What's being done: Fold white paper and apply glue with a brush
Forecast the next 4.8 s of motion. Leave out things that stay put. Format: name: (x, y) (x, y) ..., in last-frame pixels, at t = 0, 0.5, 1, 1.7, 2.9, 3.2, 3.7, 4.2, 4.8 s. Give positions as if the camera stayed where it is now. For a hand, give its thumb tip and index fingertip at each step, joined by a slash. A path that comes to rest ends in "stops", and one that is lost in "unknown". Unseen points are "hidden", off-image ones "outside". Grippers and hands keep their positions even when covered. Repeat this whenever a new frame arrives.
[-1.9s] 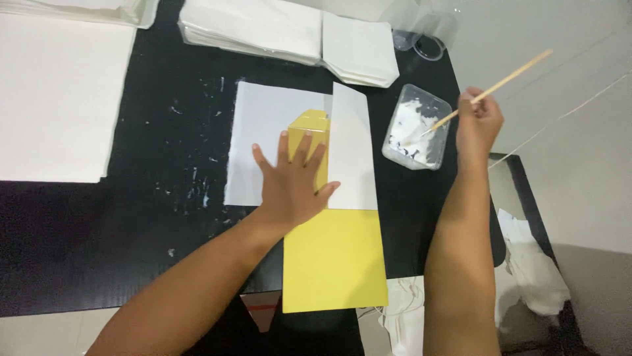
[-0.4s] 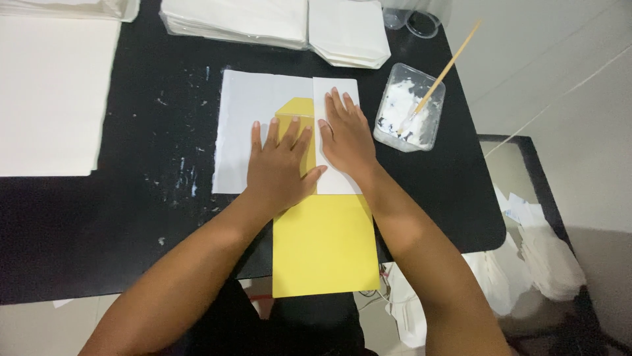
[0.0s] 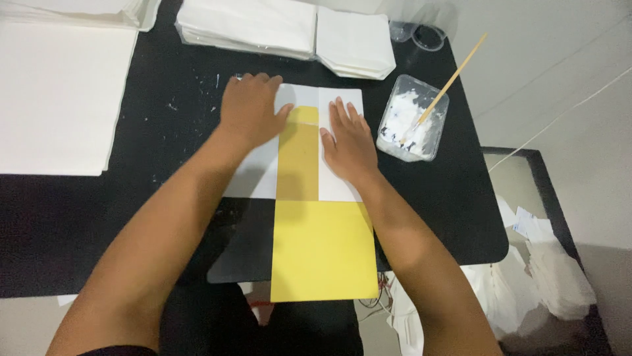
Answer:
white paper sheet: (294, 141) (294, 142) (295, 138) (296, 135) (321, 131) (319, 134) stops
left hand: (289, 104)/(278, 80) (284, 93)/(275, 78) (252, 87)/(261, 70) (249, 114)/(228, 73) (291, 175)/(246, 129) (293, 176)/(247, 132) (304, 185)/(274, 131) (325, 218)/(324, 185) (338, 166)/(331, 135)
right hand: (323, 127)/(331, 105) (325, 129)/(333, 103) (326, 129)/(333, 102) (326, 123)/(335, 101) (329, 123)/(333, 99) (333, 125)/(333, 98) (339, 129)/(332, 96) (336, 124)/(334, 96) (338, 106)/(346, 90)

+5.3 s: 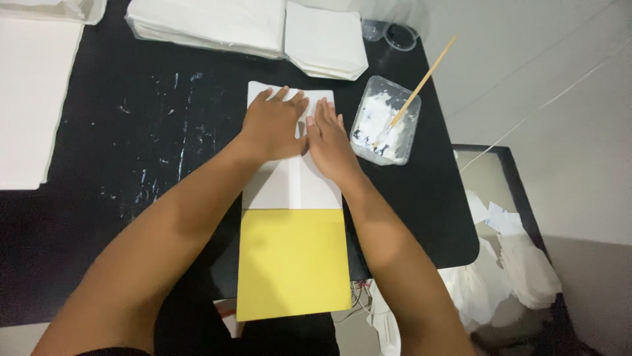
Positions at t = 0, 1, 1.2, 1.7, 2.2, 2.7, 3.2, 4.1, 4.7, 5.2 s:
white paper sheet: (293, 152) (296, 145) (300, 148) (299, 143) (278, 140) (284, 138) (279, 137) (275, 132) (273, 130) (270, 127)
yellow cardboard template: (293, 221) (293, 221) (293, 221) (293, 221) (293, 221) (293, 221) (293, 221) (275, 203) (272, 204) (268, 203)
left hand: (312, 136)/(307, 103) (310, 211)/(310, 168) (316, 144)/(311, 113) (315, 185)/(310, 138) (282, 261)/(289, 205) (295, 122)/(286, 95) (284, 230)/(291, 200) (249, 112)/(240, 97) (247, 110)/(239, 90) (240, 105)/(237, 87)
right hand: (308, 117)/(318, 104) (318, 111)/(322, 101) (320, 114)/(324, 103) (321, 110)/(323, 101) (308, 123)/(312, 97) (304, 130)/(311, 107) (302, 129)/(311, 106) (291, 111)/(300, 100) (292, 109)/(299, 96) (292, 109)/(300, 92)

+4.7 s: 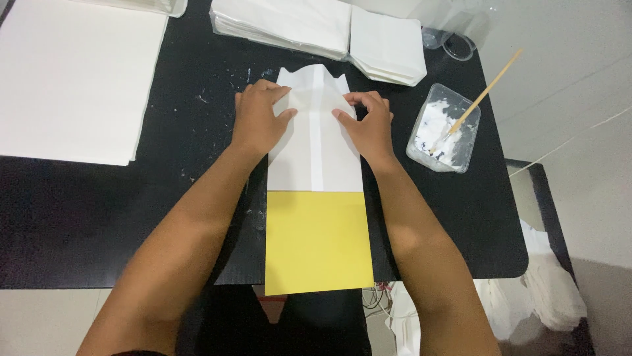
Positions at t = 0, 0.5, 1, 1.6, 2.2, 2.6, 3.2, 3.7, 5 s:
yellow cardboard template: (317, 204) (314, 202) (310, 202) (313, 202) (310, 206) (312, 205) (308, 203) (311, 199) (334, 204)
left hand: (293, 108)/(287, 89) (287, 104)/(286, 86) (309, 128)/(296, 97) (307, 118)/(292, 93) (296, 109)/(286, 95) (294, 109)/(286, 94) (296, 119)/(309, 105) (316, 131)/(312, 111) (325, 130)/(321, 132)
right hand: (336, 112)/(344, 99) (336, 111)/(346, 95) (317, 123)/(333, 100) (335, 111)/(341, 96) (332, 111)/(343, 103) (333, 111)/(341, 101) (342, 121)/(337, 117) (350, 123)/(343, 120) (344, 115)/(351, 106)

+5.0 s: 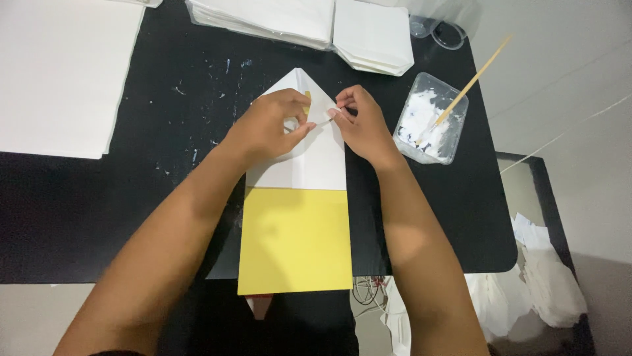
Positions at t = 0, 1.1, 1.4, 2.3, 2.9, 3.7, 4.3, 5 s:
left hand: (309, 125)/(304, 127) (296, 149)/(287, 135) (298, 137)/(293, 123) (312, 159)/(302, 133) (294, 153)/(300, 143) (318, 139)/(317, 88) (314, 149)/(317, 91) (308, 173)/(315, 144)
right hand: (330, 110)/(337, 100) (318, 122)/(320, 93) (320, 121)/(322, 93) (308, 121)/(325, 97) (297, 130)/(326, 96) (301, 146)/(324, 96) (338, 106)/(340, 83) (328, 119)/(320, 102)

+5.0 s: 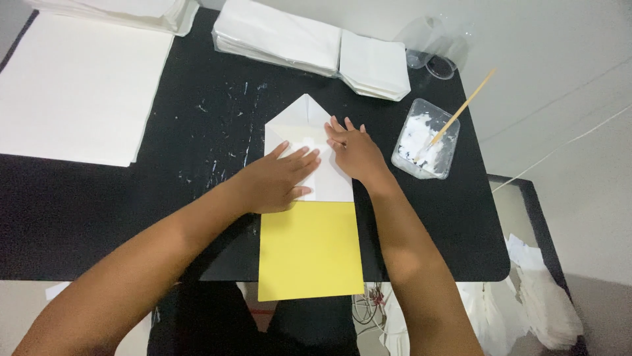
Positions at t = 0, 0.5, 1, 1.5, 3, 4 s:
white paper sheet: (309, 151) (310, 152) (308, 152) (304, 169) (306, 170) (314, 175)
yellow cardboard template: (309, 213) (310, 212) (309, 213) (301, 232) (302, 240) (320, 249)
left hand: (315, 190)/(321, 165) (297, 151)/(303, 131) (297, 154)/(304, 145) (297, 160)/(300, 157) (297, 150)/(273, 129) (303, 154)/(285, 137)
right hand: (333, 142)/(326, 127) (332, 151)/(315, 130) (312, 154)/(306, 150) (310, 157)/(305, 151) (314, 143)/(337, 115) (316, 141)/(328, 115)

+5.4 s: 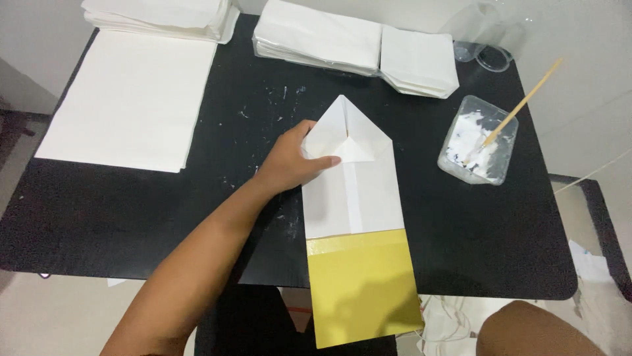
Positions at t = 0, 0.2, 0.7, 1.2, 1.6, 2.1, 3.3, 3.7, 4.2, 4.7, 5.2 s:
white paper sheet: (351, 173) (348, 172) (350, 172) (345, 168) (352, 189) (335, 218) (346, 202) (337, 211) (341, 205) (342, 198) (343, 197)
yellow cardboard template: (357, 246) (355, 245) (357, 246) (353, 247) (362, 266) (369, 288) (365, 273) (357, 279) (357, 274) (353, 267) (352, 268)
left hand: (337, 157)/(321, 132) (336, 157)/(320, 132) (337, 158)/(321, 134) (331, 154)/(321, 132) (334, 171)/(327, 148) (332, 159)/(330, 158) (327, 150)/(330, 140) (331, 146)/(338, 138) (339, 156)/(348, 152) (331, 155)/(327, 132) (331, 161)/(329, 128)
right hand: (435, 157)/(446, 131) (465, 173)/(466, 143) (581, 194)/(557, 164) (390, 119)/(408, 77) (351, 154)/(366, 123) (323, 186)/(332, 137) (339, 163)/(349, 139) (329, 171)/(338, 143) (339, 165)/(348, 135) (351, 152)/(355, 127) (355, 142)/(360, 126)

